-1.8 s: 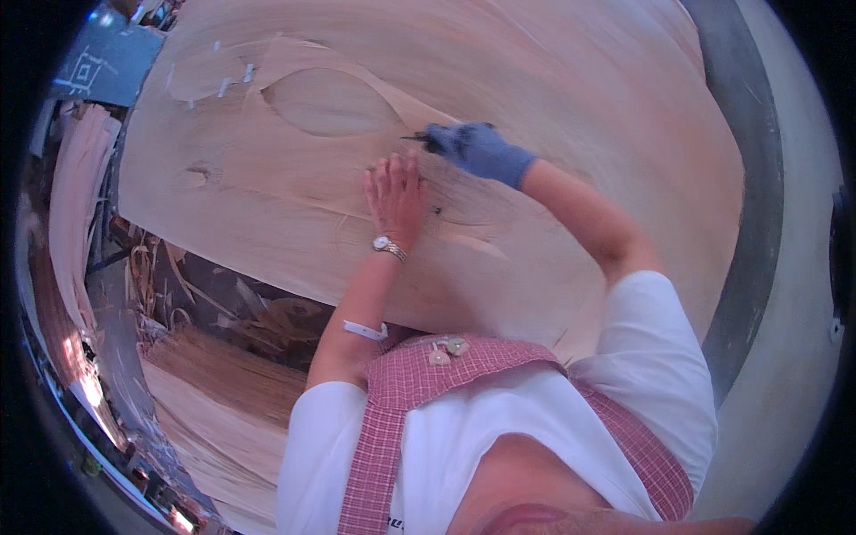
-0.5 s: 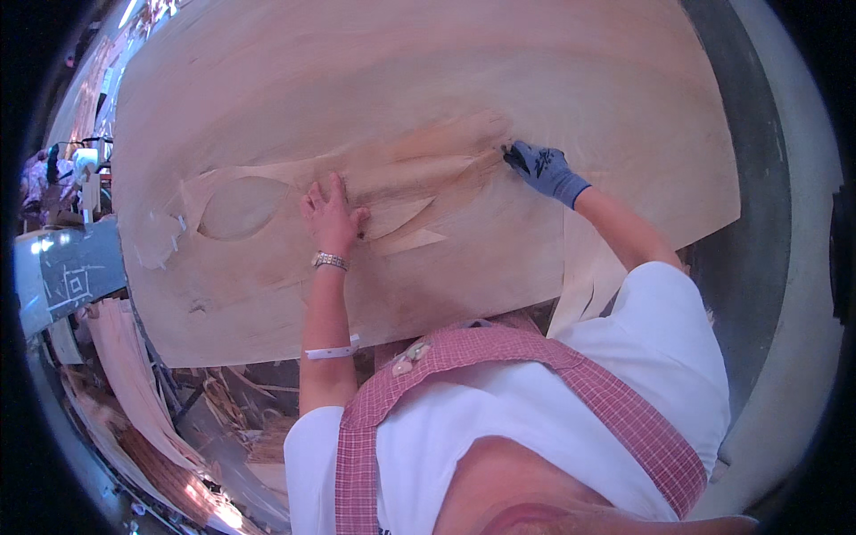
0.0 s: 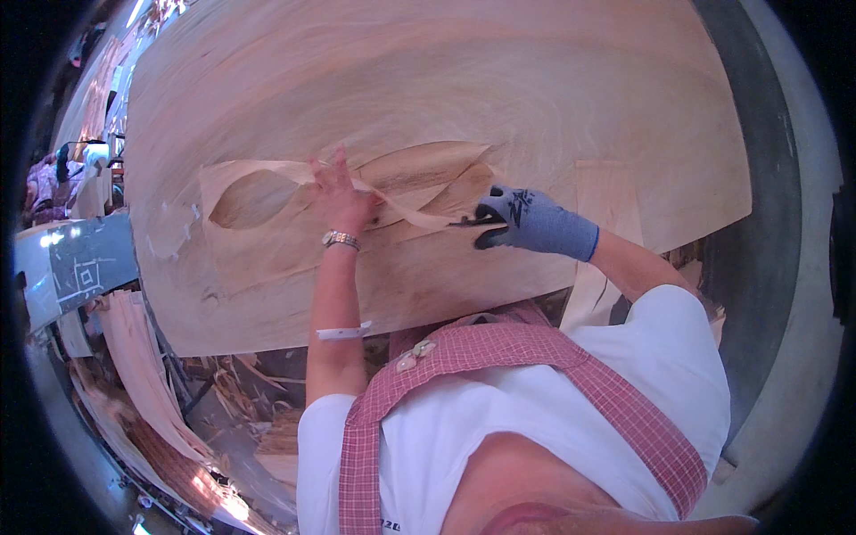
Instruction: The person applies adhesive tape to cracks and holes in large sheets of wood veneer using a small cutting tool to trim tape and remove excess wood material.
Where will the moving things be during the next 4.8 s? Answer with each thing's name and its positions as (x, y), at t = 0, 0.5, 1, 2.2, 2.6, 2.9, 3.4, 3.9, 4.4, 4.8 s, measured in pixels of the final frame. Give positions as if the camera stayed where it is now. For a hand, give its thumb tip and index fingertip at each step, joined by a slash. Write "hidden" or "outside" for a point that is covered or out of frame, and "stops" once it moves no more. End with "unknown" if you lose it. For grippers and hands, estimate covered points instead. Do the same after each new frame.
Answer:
small dark utility knife: (471, 222) (410, 141) (414, 138) (421, 141) (418, 143) (417, 141) (402, 152) (366, 265) (437, 285) (405, 160)
veneer offcut with leaf-shaped holes: (341, 201) (307, 239) (318, 230) (317, 228) (269, 319) (278, 403) hidden hidden hidden hidden
leaf-shaped veneer patch: (408, 167) (408, 167) (408, 167) (408, 167) (408, 167) (408, 167) (373, 190) (397, 180) stops
white adhesive tape strip: (342, 333) (345, 393) (337, 379) (322, 372) (322, 437) (323, 447) (351, 319) (347, 293) (365, 345) (364, 172)
left hand: (378, 196)/(338, 147) (337, 257)/(317, 234) (327, 255)/(328, 247) (331, 253)/(326, 250) (263, 364)/(257, 354) (284, 326)/(276, 315) (374, 198)/(370, 188) (369, 194)/(371, 184) (377, 200)/(368, 194) (380, 199)/(370, 179)
right hand: (486, 210)/(487, 199) (412, 151)/(427, 151) (419, 148)/(422, 140) (421, 147)/(435, 145) (420, 149)/(435, 146) (418, 148)/(433, 145) (400, 174)/(396, 178) (361, 312)/(355, 300) (405, 329)/(394, 319) (393, 190)/(392, 196)

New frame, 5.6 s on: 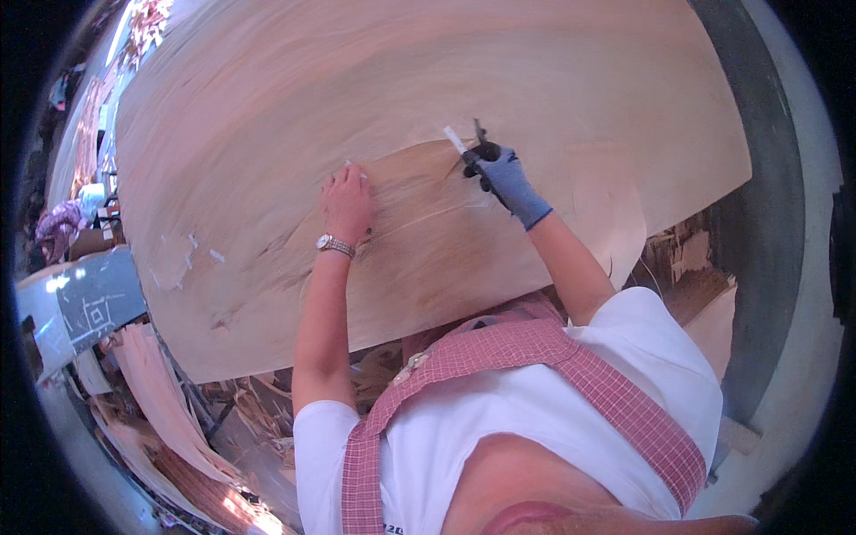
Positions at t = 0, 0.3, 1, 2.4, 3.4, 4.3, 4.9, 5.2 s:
small dark utility knife: (480, 135) (483, 143) (452, 184) (317, 210) (392, 206) (572, 303) (354, 384) (268, 371)
white adhesive tape strip: (456, 142) (480, 208) hidden hidden hidden hidden hidden hidden
long veneer strip: (609, 214) (609, 214) (609, 214) (609, 214) (609, 214) (603, 348) (400, 399) (319, 404)
left hand: (368, 183)/(366, 163) (462, 174)/(472, 148) (444, 227)/(437, 197) (315, 248)/(302, 228) (318, 267)/(300, 247) (291, 269)/(276, 251) (189, 316)/(172, 302) (182, 325)/(169, 312)
right hand: (460, 156)/(463, 162) (477, 158)/(482, 164) (451, 200)/(451, 182) (319, 223)/(328, 218) (389, 219)/(389, 205) (564, 298)/(574, 295) (353, 386)/(351, 374) (267, 370)/(265, 362)

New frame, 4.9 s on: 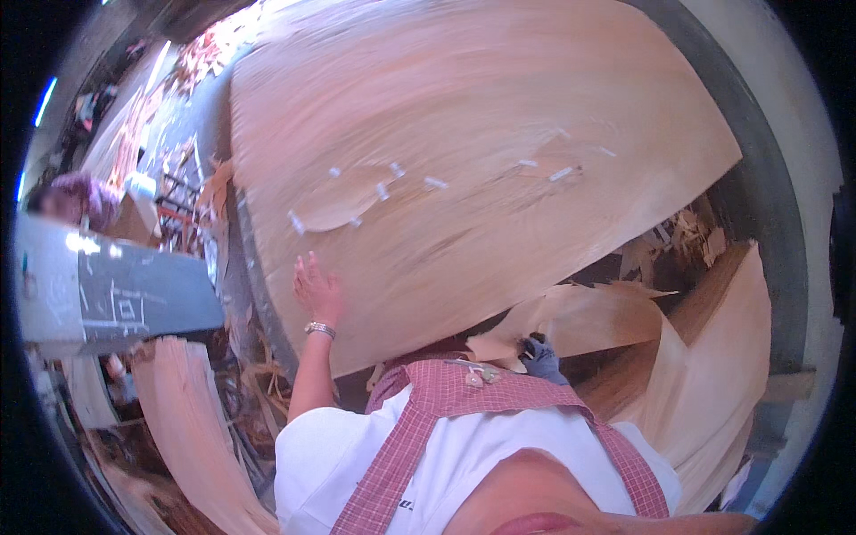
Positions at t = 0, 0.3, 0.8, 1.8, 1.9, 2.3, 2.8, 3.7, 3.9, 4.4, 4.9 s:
small dark utility knife: (527, 350) (459, 325) (378, 280) (381, 284) (382, 284) (385, 286) (391, 285) (214, 112) (203, 122) (187, 144) (185, 142)
long veneer strip: (602, 318) (541, 335) (541, 335) (541, 335) (541, 335) (541, 335) hidden hidden hidden hidden hidden
left hand: (335, 273)/(314, 251) (309, 293)/(292, 274) (303, 291)/(291, 259) unknown
right hand: (525, 354)/(524, 339) (457, 326)/(460, 311) (375, 290)/(376, 269) (376, 290)/(383, 274) (376, 290)/(385, 275) (381, 291)/(385, 275) (389, 286)/(392, 269) (215, 111)/(216, 106) (202, 124)/(204, 119) (183, 146)/(189, 144) (181, 144)/(187, 142)

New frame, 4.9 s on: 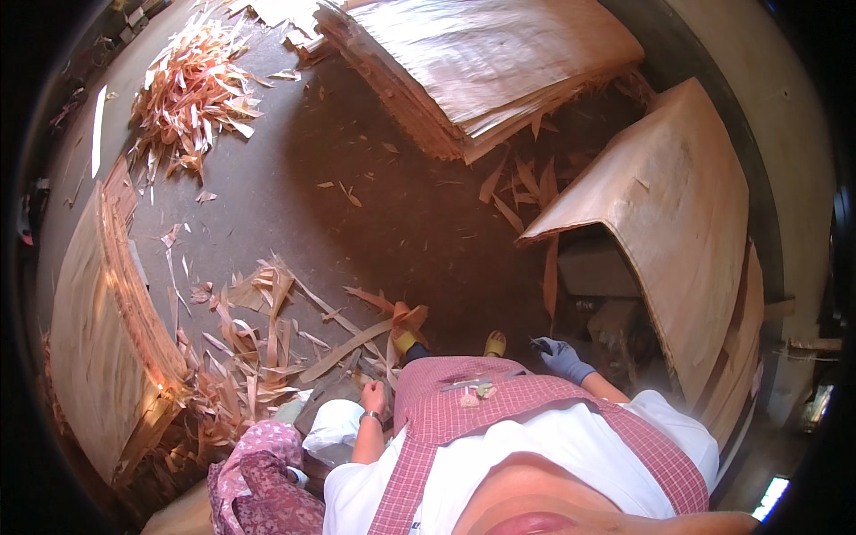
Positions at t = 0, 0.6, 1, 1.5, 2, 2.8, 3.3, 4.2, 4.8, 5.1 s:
small dark utility knife: (539, 344) (535, 339) (537, 334) (538, 331) hidden hidden (587, 340) (657, 391) (680, 427) (690, 444)
large patched veneer sheet: (665, 198) (665, 198) (665, 198) (665, 198) (665, 198) (665, 198) (665, 198) (665, 198) (681, 259) (682, 260)
left hand: (380, 382)/(380, 383) (380, 382)/(380, 383) (384, 384)/(385, 385) (386, 384)/(386, 385) (381, 374)/(381, 374) (406, 396)/(407, 401) (475, 331)/(455, 321) (663, 336)/(667, 312) (662, 317)/(663, 304) (698, 315)/(700, 306)
right hand: (538, 351)/(535, 342) (536, 349)/(533, 338) (535, 341)/(531, 332) (536, 339)/(531, 328) (528, 325)/(520, 315) (508, 313)/(501, 307) (585, 345)/(581, 339) (658, 389)/(656, 386) (680, 426)/(679, 423) (690, 442)/(689, 443)

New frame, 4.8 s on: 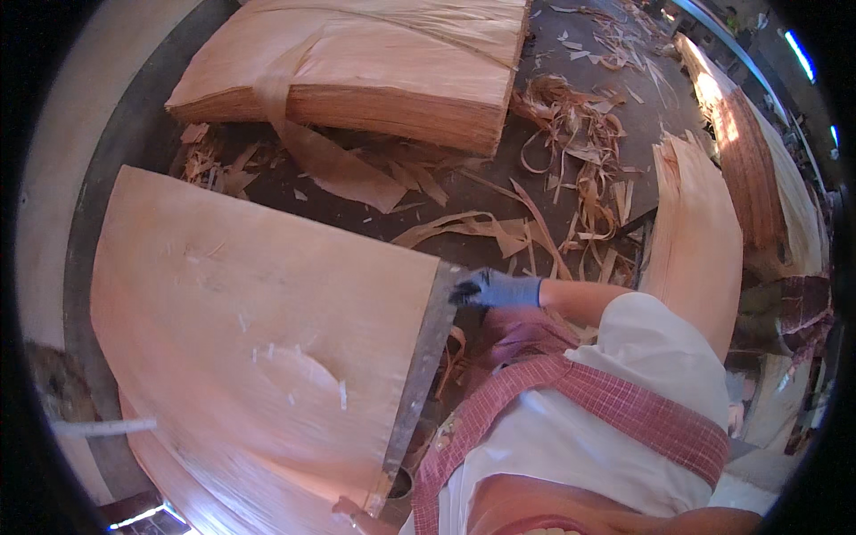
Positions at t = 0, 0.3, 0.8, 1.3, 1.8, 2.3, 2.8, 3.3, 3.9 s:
small dark utility knife: (463, 290) (475, 101) (501, 76) (420, 154) (439, 195) (456, 197) (418, 205) (450, 89) outside
large patched veneer sheet: (241, 354) (239, 347) (233, 311) (259, 216) (276, 202) (283, 183) (284, 197) (303, 109) (366, 34)
thin bamboo stick: (401, 24) (401, 24) (420, 25) (326, 137) (421, 182) (429, 170) hidden hidden hidden
small pointed veneer scrap: hidden hidden hidden hidden (273, 257) (273, 257) (246, 174) (229, 79) (296, 14)
left hand: (339, 474)/(328, 483) (292, 449)/(283, 458) (218, 377)/(212, 393) (302, 160)/(293, 171) (366, 134)/(358, 141) (383, 123)/(376, 130) (368, 141)/(362, 147) (380, 214)/(379, 219) (439, 160)/(458, 169)
right hand: (461, 306)/(455, 299) (470, 109)/(472, 104) (500, 77)/(502, 76) (419, 157)/(416, 154) (437, 197)/(432, 190) (459, 210)/(438, 179) (418, 216)/(404, 199) (445, 93)/(450, 102) outside

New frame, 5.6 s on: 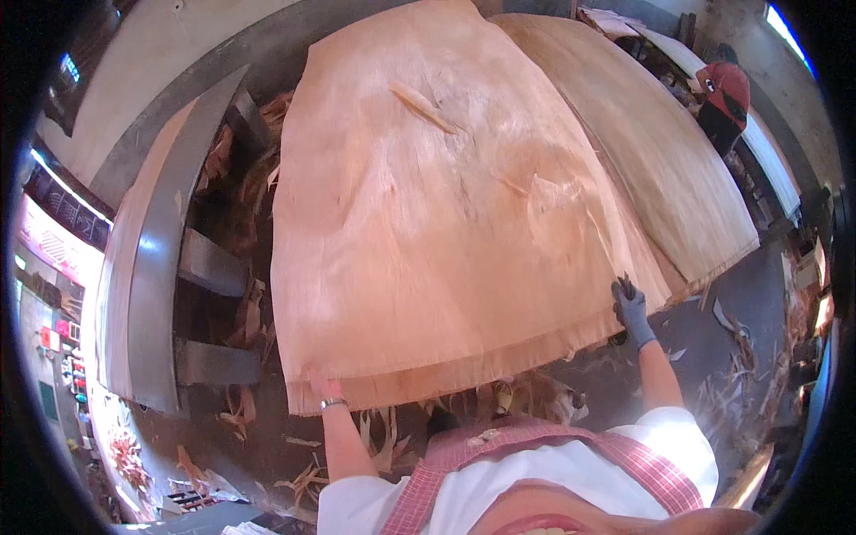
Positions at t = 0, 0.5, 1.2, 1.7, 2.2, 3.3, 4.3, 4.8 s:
small dark utility knife: (623, 289) (624, 317) (628, 318) (636, 314) (626, 326) (613, 327) (674, 334) (613, 307)
large patched veneer sheet: (435, 194) (433, 204) (434, 217) (442, 275) (454, 304) (447, 254) (467, 227) (467, 227)
thin bamboo stick: hidden hidden hidden hidden hidden (594, 271) (639, 207) (582, 205)
left hand: (306, 360)/(315, 352) (329, 379)/(337, 372) (339, 385)/(343, 380) (334, 391)/(340, 393) (336, 405)/(342, 402) (327, 399)/(333, 404) (447, 319)/(439, 299) (457, 160)/(460, 152)
right hand: (615, 284)/(615, 280) (615, 313)/(623, 305) (619, 313)/(626, 303) (627, 314)/(632, 302) (617, 325)/(623, 311) (607, 328)/(618, 315) (668, 327)/(673, 330) (609, 300)/(615, 307)

